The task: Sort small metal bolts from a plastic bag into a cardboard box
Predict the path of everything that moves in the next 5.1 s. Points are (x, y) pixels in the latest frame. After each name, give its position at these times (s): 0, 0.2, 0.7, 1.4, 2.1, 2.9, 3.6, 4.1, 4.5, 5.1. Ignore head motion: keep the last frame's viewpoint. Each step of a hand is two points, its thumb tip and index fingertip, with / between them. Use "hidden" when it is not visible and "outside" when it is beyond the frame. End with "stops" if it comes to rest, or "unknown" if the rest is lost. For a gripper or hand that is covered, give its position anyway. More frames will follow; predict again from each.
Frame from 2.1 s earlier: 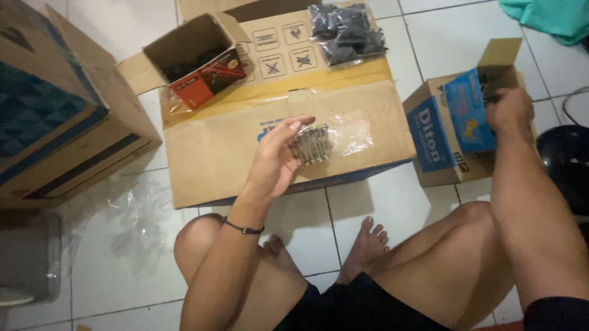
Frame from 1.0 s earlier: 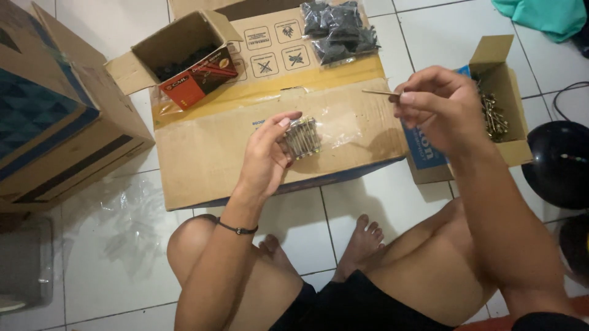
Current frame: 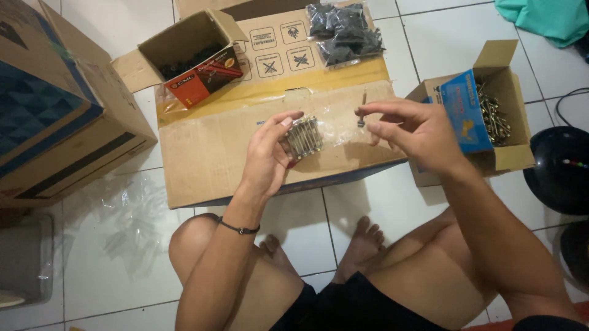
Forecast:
clear plastic bag of bolts: (315, 134) (316, 135) (325, 143) (329, 142) (328, 136) (325, 136) (326, 136) (324, 136) (323, 135) (324, 141)
metal bolt: (363, 109) (352, 121) (342, 141) (336, 142) hidden hidden hidden hidden hidden hidden
metal bolt: hidden hidden hidden hidden hidden hidden (512, 65) (432, 74) (366, 114) (340, 135)
left hand: (288, 122)/(298, 113) (291, 123)/(299, 113) (301, 130)/(311, 118) (297, 130)/(311, 118) (292, 123)/(309, 117) (290, 122)/(306, 117) (289, 123)/(306, 116) (289, 122)/(306, 117) (288, 122)/(303, 113) (293, 126)/(308, 116)
right hand: (371, 127)/(364, 108) (362, 136)/(353, 118) (354, 155)/(344, 136) (381, 139)/(370, 131) (494, 108)/(497, 97) (494, 108)/(498, 103) (511, 70)/(511, 62) (437, 82)/(438, 59) (365, 118)/(377, 94) (355, 141)/(341, 118)

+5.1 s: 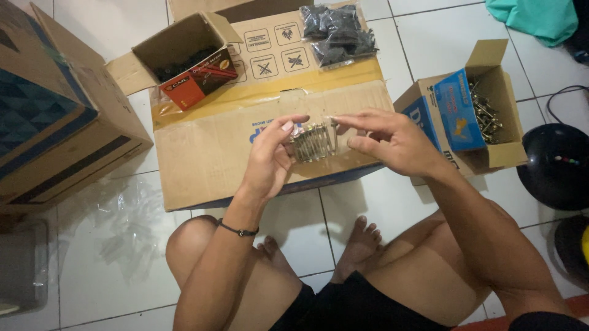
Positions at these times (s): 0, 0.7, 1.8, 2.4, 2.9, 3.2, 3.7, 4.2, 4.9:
clear plastic bag of bolts: (319, 141) (319, 138) (329, 155) (328, 153) (324, 147) (328, 153) (325, 152) (325, 135) (273, 34)
left hand: (288, 126)/(303, 116) (318, 143)/(304, 120) (325, 149)/(323, 133) (321, 143)/(320, 130) (313, 135)/(313, 125) (312, 138)/(315, 129) (304, 146)/(318, 147) (327, 152)/(315, 148) (291, 138)/(292, 132)
right hand: (350, 140)/(335, 117) (346, 129)/(346, 116) (345, 140)/(338, 132) (340, 140)/(334, 132) (335, 131)/(330, 121) (337, 137)/(331, 123) (328, 159)/(327, 130) (331, 145)/(330, 135) (280, 32)/(279, 32)

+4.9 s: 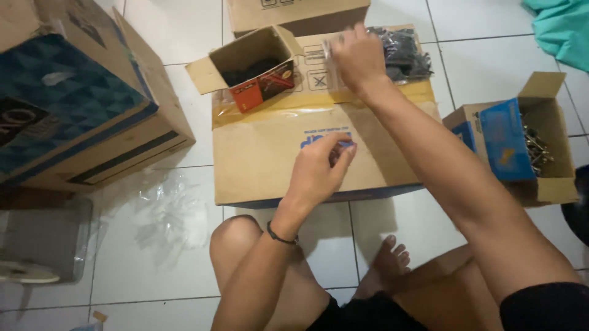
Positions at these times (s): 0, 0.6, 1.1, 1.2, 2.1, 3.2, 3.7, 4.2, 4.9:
small clear plastic bag: hidden hidden hidden hidden (128, 188) (379, 155) (376, 174) (372, 176) (372, 170)
left hand: (351, 149)/(350, 144) (180, 158)/(184, 155) (172, 242)/(148, 234) (166, 233)/(140, 225) (131, 196)/(127, 194) (362, 163)/(367, 159) (367, 167)/(375, 155) (367, 176)/(369, 155) (361, 175)/(367, 155)
right hand: (342, 49)/(341, 49) (382, 236)/(359, 210) (362, 258)/(349, 244) (368, 257)/(356, 239) (381, 255)/(370, 228) (399, 163)/(397, 159) (363, 206)/(368, 199) (512, 78)/(512, 80) (537, 152)/(557, 152)

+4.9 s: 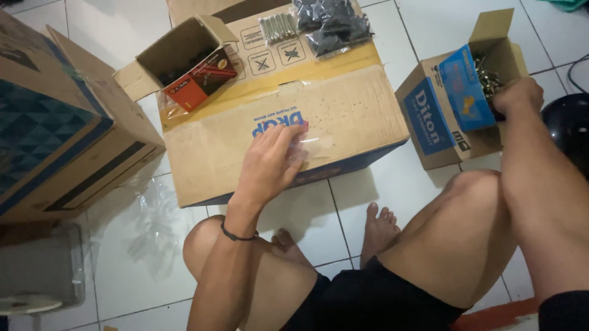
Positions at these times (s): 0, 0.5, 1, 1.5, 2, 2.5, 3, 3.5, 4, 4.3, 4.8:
small clear plastic bag: (311, 145) (309, 145) (298, 141) (293, 134) (295, 146) (279, 122) (295, 133) (291, 144) (298, 130) (305, 126) (308, 130)
metal bolt: hidden hidden (522, 10) (312, 111) (295, 117) (278, 124) (279, 143) (271, 149) (278, 144) stops
left hand: (301, 152)/(303, 132) (303, 152)/(301, 133) (300, 147)/(290, 125) (299, 140)/(276, 114) (303, 144)/(289, 118) (239, 128)/(242, 107) (299, 155)/(286, 134) (282, 145)/(279, 135) (281, 140)/(275, 132) (281, 141)/(274, 134) (272, 131)/(280, 131)
right hand: (498, 95)/(518, 92) (524, 73)/(536, 69) (504, 19)/(511, 7) (312, 105)/(325, 91) (278, 172)/(277, 151) (320, 121)/(293, 107) (304, 139)/(287, 133) (315, 128)/(299, 126) (357, 93)/(345, 86) (502, 40)/(503, 38) (481, 79)/(476, 77)

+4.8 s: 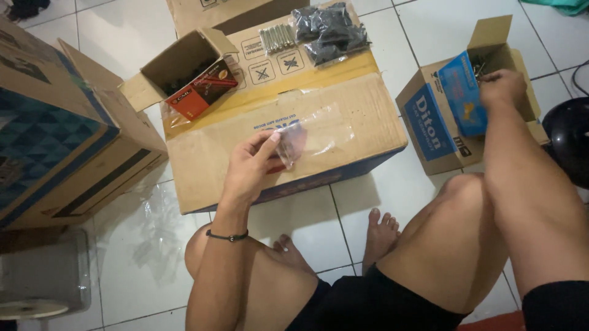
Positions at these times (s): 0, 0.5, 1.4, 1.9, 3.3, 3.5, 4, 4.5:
small clear plastic bag: (311, 135) (304, 132) (294, 121) (302, 134) (306, 143) stops
metal bolt: (283, 150) (279, 149) (271, 142) (277, 148) hidden hidden hidden hidden
metal bolt: hidden (509, 38) (325, 83) (317, 126) (312, 150) (310, 151) hidden hidden
left hand: (277, 137)/(284, 136) (273, 134)/(280, 131) (260, 128)/(264, 122) (274, 133)/(276, 128) (302, 153)/(293, 130) (301, 151)/(291, 130) (295, 149)/(288, 128) (283, 140)/(283, 137)
right hand: (485, 83)/(480, 82) (506, 30)/(516, 21) (339, 112)/(325, 92) (325, 144)/(317, 140) (324, 140)/(322, 142) (327, 134)/(322, 141) (332, 136)/(330, 148) (333, 127)/(335, 137)

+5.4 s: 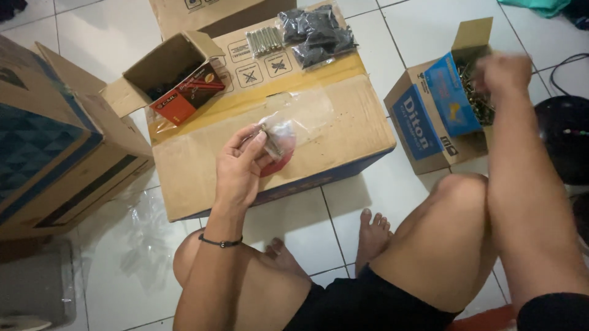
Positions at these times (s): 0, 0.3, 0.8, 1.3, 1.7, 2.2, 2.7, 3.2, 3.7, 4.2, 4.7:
small clear plastic bag: (294, 124) (296, 123) (299, 125) (297, 125) (299, 121) (289, 128) (288, 131) (283, 140) (289, 139) stops
metal bolt: hidden hidden (484, 51) (419, 18) (342, 81) (309, 121) (310, 121) (289, 137) (297, 139) (295, 145) hidden
left hand: (261, 138)/(258, 129) (263, 137)/(261, 127) (265, 139)/(262, 126) (262, 138)/(259, 127) (262, 137)/(260, 125) (260, 135)/(251, 122) (260, 136)/(249, 123) (265, 138)/(251, 124) (270, 142)/(260, 126) (268, 140)/(262, 129) (291, 148)/(283, 133)
right hand: (477, 65)/(476, 66) (462, 84)/(465, 84) (480, 44)/(484, 46) (413, 35)/outside (344, 77)/(350, 66) (320, 96)/(314, 98) (317, 105)/(318, 96) (303, 127)/(298, 117) (311, 125)/(304, 115) (319, 121)/(315, 116) (313, 134)/(307, 133)

